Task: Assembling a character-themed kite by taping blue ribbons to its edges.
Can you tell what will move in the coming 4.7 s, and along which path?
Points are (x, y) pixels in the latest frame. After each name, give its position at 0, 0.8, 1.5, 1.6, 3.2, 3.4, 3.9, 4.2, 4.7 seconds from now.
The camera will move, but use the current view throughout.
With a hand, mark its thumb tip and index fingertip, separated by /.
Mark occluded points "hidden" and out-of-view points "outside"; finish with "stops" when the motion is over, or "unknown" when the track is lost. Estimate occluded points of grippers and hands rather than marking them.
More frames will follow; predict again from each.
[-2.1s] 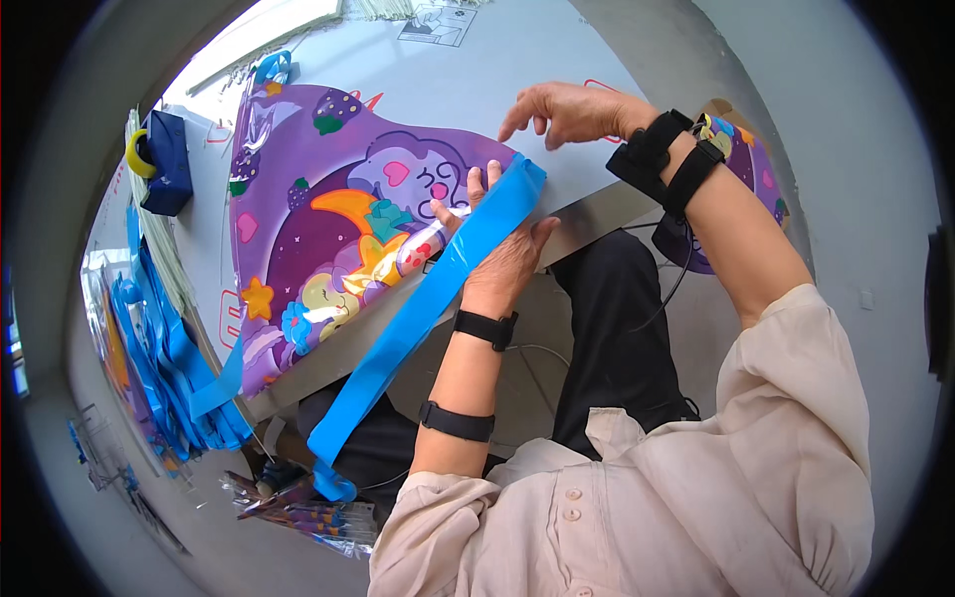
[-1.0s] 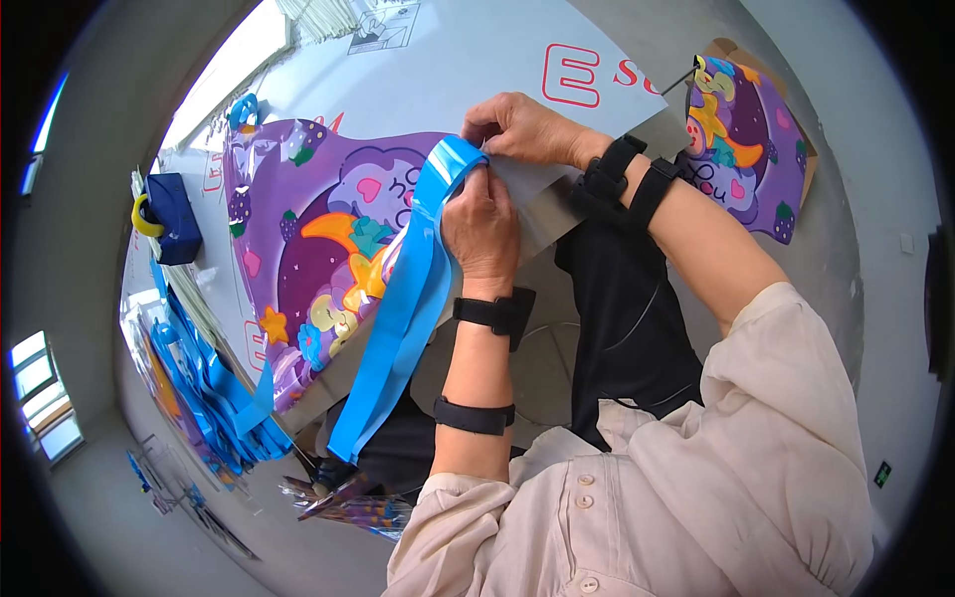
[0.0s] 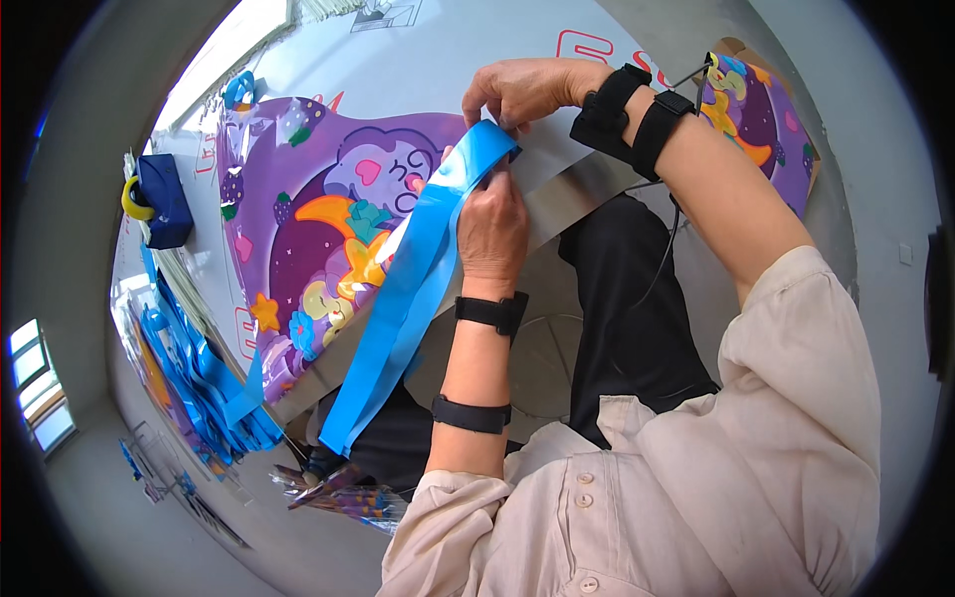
long blue plastic ribbon: (413, 276) (394, 285) (354, 280) (352, 283) (335, 342) (349, 318) (351, 308) (361, 338) (326, 325)
left hand: (510, 176)/(505, 148) (491, 200)/(454, 170) (315, 313)/(313, 326) (316, 314)/(313, 327) (324, 322)/(323, 328) (320, 322)/(324, 332) (318, 325)/(317, 337) (320, 323)/(315, 334) (310, 343)/(289, 313)
right hand: (517, 127)/(478, 126) (513, 129)/(503, 126) (523, 123)/(520, 118) (524, 123)/(522, 118) (370, 338)/(354, 340) (407, 298)/(402, 312) (340, 288)/(352, 260) (328, 331)/(329, 313) (330, 307)/(333, 299)

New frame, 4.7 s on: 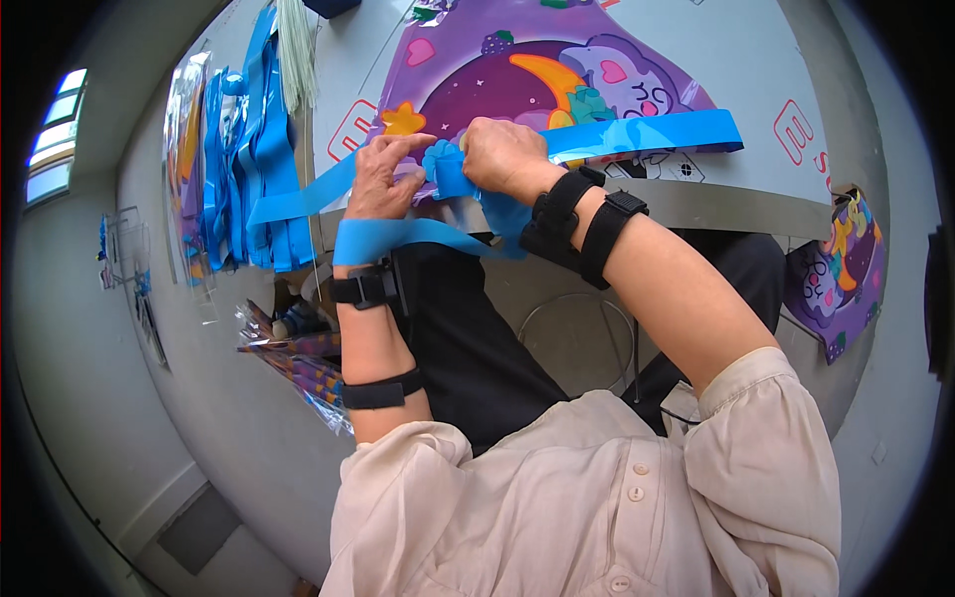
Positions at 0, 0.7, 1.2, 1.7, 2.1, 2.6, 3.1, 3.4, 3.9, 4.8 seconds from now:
long blue plastic ribbon: (455, 172) (471, 170) (589, 145) (606, 140) (602, 140) (607, 142) (607, 149) (610, 149) (611, 151) (603, 140)
left hand: (427, 178)/(427, 135) (440, 167)/(431, 156) (431, 165)/(433, 159) (431, 167)/(431, 162) stops
right hand: (473, 157)/(473, 154) (479, 155)/(494, 149) (700, 142)/(705, 140) (711, 128)/(719, 118) (722, 136)/(723, 122) (731, 147)/(730, 137) (739, 162)/(740, 154) (741, 169)/(744, 169) (732, 197)/(743, 185) (708, 125)/(715, 126)

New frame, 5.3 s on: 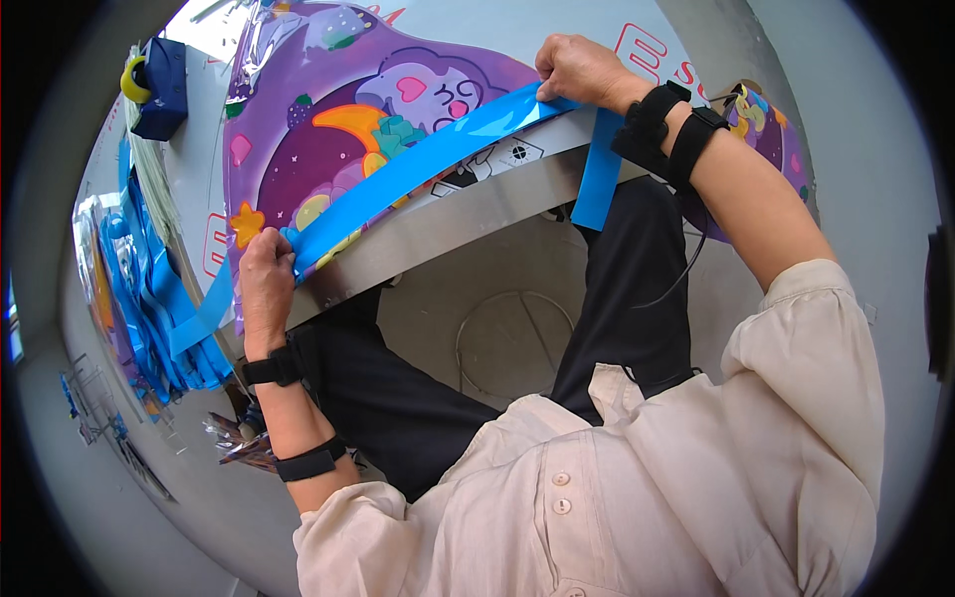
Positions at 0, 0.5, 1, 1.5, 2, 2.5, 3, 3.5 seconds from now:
long blue plastic ribbon: (425, 158) (420, 162) (412, 167) (425, 159) (404, 158) (408, 166) (409, 169) (400, 176)
left hand: (287, 254)/(283, 248) (547, 154)/(534, 103) (556, 168)/(524, 120) (561, 163)/(534, 111) (411, 128)/(409, 134) (339, 199)/(337, 209) (341, 222)/(339, 232) (349, 212)/(338, 223)
right hand: (536, 89)/(548, 77) (539, 95)/(540, 71) (486, 44)/(449, 44) (538, 95)/(535, 95) (537, 99)/(531, 85) (541, 96)/(534, 83) (542, 92)/(538, 79) (439, 201)/(416, 161)

